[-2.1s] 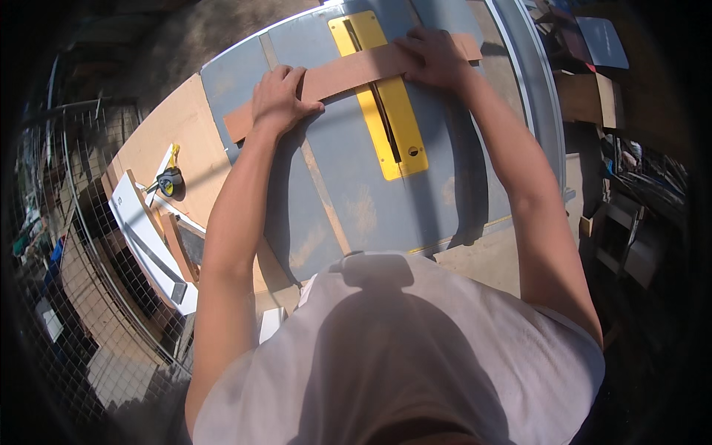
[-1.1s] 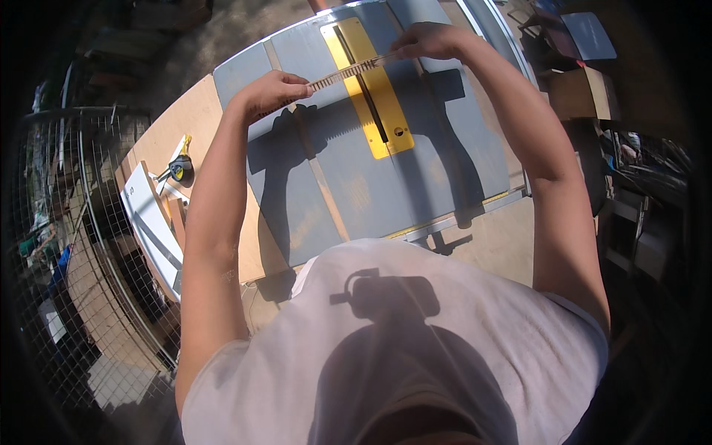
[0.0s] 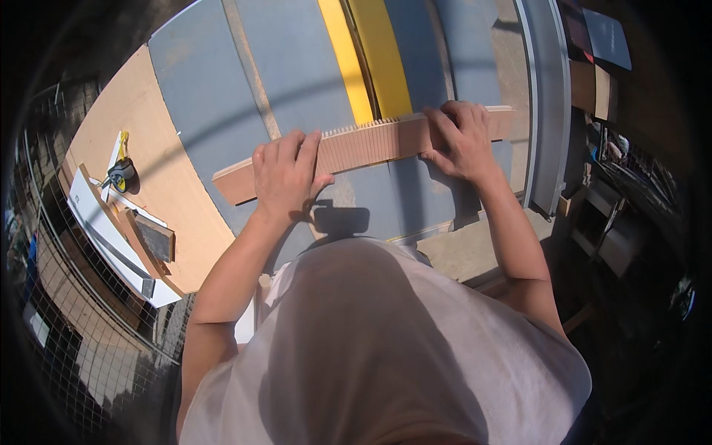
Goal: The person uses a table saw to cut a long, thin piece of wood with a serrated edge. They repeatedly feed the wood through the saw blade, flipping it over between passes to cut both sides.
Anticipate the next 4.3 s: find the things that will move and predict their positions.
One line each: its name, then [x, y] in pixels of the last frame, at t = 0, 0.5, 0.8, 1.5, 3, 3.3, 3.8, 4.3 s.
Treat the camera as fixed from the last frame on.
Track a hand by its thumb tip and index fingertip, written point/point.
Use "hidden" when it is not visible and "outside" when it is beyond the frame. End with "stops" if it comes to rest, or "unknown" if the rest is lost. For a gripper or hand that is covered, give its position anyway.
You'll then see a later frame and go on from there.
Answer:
long plywood strip with kerf cuts: [368, 144] [369, 145] [371, 151] [369, 148] [359, 109] [354, 97] [350, 73] [343, 48]
left hand: [329, 179]/[316, 133] [327, 185]/[319, 133] [327, 191]/[317, 143] [327, 189]/[319, 140] [315, 154]/[305, 100] [312, 139]/[298, 90] [308, 117]/[292, 66] [300, 91]/[285, 43]
right hand: [421, 153]/[428, 108] [423, 155]/[430, 107] [425, 158]/[433, 115] [424, 155]/[429, 110] [425, 120]/[422, 73] [422, 103]/[415, 59] [417, 79]/[409, 37] [410, 58]/[400, 12]

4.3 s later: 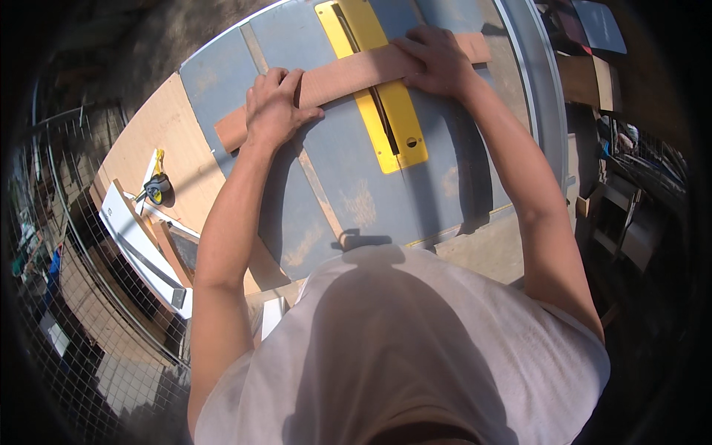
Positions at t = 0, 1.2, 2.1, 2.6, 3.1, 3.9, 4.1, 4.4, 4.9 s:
long plywood strip with kerf cuts: [350, 75] [369, 77] [380, 154] stops
left hand: [318, 114]/[301, 74] [332, 101]/[317, 96] [344, 187]/[335, 147] [349, 187]/[341, 145] [344, 188]/[339, 146] [344, 190]/[339, 152] [345, 185]/[338, 152] [339, 180]/[335, 158] [337, 188]/[333, 154]
right hand: [410, 77]/[395, 38] [425, 63]/[422, 51] [426, 159]/[422, 119] [424, 160]/[426, 120] [422, 158]/[422, 118] [430, 155]/[423, 121] stops

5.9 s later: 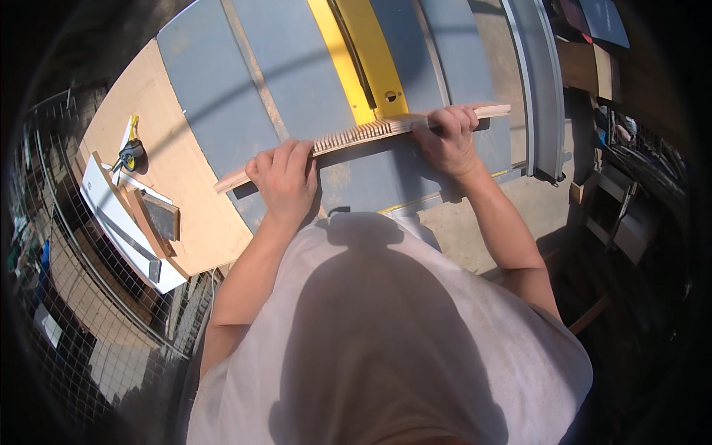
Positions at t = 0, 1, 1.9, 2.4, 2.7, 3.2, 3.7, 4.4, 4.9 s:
long plywood strip with kerf cuts: [364, 133] [366, 133] [362, 117] [358, 106] [356, 106] [353, 98] [352, 96] [345, 82] [339, 69]
left hand: [310, 161]/[309, 142] [309, 162]/[310, 144] [314, 136]/[311, 112] [315, 127]/[310, 98] [318, 143]/[306, 96] [320, 136]/[302, 93] [316, 137]/[302, 91] [311, 120]/[296, 77] [307, 107]/[293, 65]
right hand: [418, 134]/[412, 130] [422, 134]/[414, 131] [420, 124]/[409, 93] [420, 111]/[405, 72] [418, 112]/[404, 70] [411, 104]/[408, 60] [408, 101]/[408, 58] [408, 89]/[403, 43] [413, 77]/[396, 31]

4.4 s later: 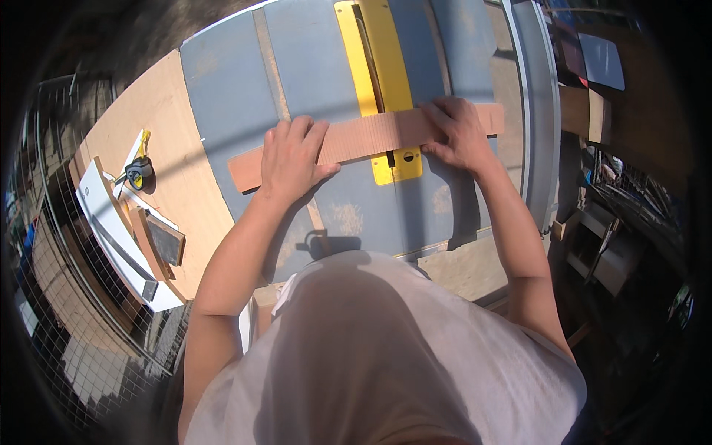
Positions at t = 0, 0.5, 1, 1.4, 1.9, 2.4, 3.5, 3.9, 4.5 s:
long plywood strip with kerf cuts: [368, 136] [364, 122] [359, 105] [357, 91] [359, 64] [363, 46] [391, 163] [381, 156] [376, 157]
left hand: [331, 168]/[324, 124] [329, 155]/[321, 111] [324, 140]/[316, 94] [323, 129]/[313, 82] [318, 103]/[306, 56] [321, 73]/[304, 55] [344, 196]/[331, 154] [333, 188]/[331, 145] [329, 192]/[328, 146]
right hand: [424, 148]/[426, 103] [429, 136]/[422, 91] [426, 117]/[419, 74] [420, 103]/[416, 60] [418, 77]/[410, 36] [430, 50]/[419, 25] [446, 174]/[445, 132] [432, 167]/[433, 129] [428, 167]/[431, 125]

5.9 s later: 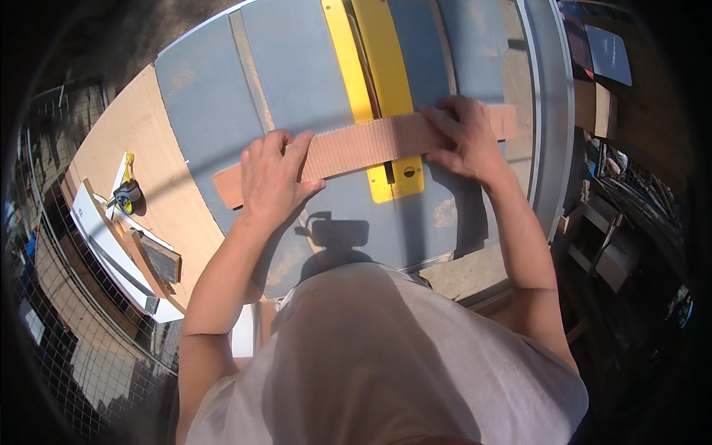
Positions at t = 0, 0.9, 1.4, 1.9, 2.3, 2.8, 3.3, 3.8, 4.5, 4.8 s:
long plywood strip with kerf cuts: [366, 145] [359, 103] [354, 60] [366, 45] [386, 131] [390, 198] [379, 179] [376, 179] stops
left hand: [316, 185]/[308, 136] [307, 148]/[296, 95] [299, 107]/[289, 56] [299, 90]/[281, 49] [324, 168]/[315, 139] [337, 232]/[331, 190] [329, 216]/[323, 174] [323, 218]/[320, 175] [322, 212]/[320, 169] [322, 212]/[320, 167]
right hand: [431, 157]/[427, 108] [431, 112]/[417, 66] [422, 68]/[407, 27] [430, 50]/[420, 13] [453, 129]/[438, 105] [440, 204]/[442, 167] [430, 187]/[432, 148] [429, 185]/[427, 144] [425, 183]/[429, 142] [423, 182]/[428, 139]

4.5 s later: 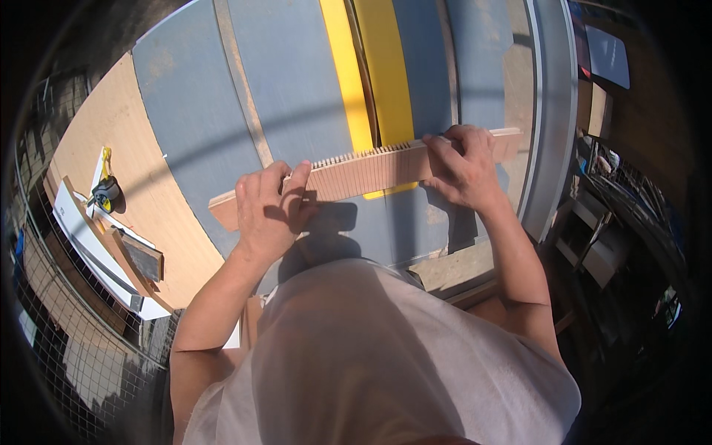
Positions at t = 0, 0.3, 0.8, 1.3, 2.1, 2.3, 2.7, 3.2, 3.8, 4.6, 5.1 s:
long plywood strip with kerf cuts: [368, 172] [369, 170] [368, 166] [364, 159] [353, 130] [352, 121] [352, 101] [356, 83] [360, 41] [386, 145] [377, 165]
left hand: [309, 209]/[309, 164] [309, 209]/[309, 160] [305, 202]/[305, 157] [301, 195]/[300, 146] [297, 169]/[291, 119] [294, 161]/[288, 110] [289, 147]/[282, 91] [290, 135]/[283, 75] [283, 96]/[272, 36] [311, 186]/[303, 149] [312, 204]/[306, 164]
right hand: [422, 182]/[430, 138] [421, 181]/[429, 134] [421, 180]/[425, 130] [419, 173]/[424, 121] [430, 144]/[422, 91] [429, 135]/[420, 83] [424, 117]/[417, 65] [426, 102]/[418, 50] [418, 58]/[413, 7] [453, 147]/[443, 116] [444, 166]/[434, 130]

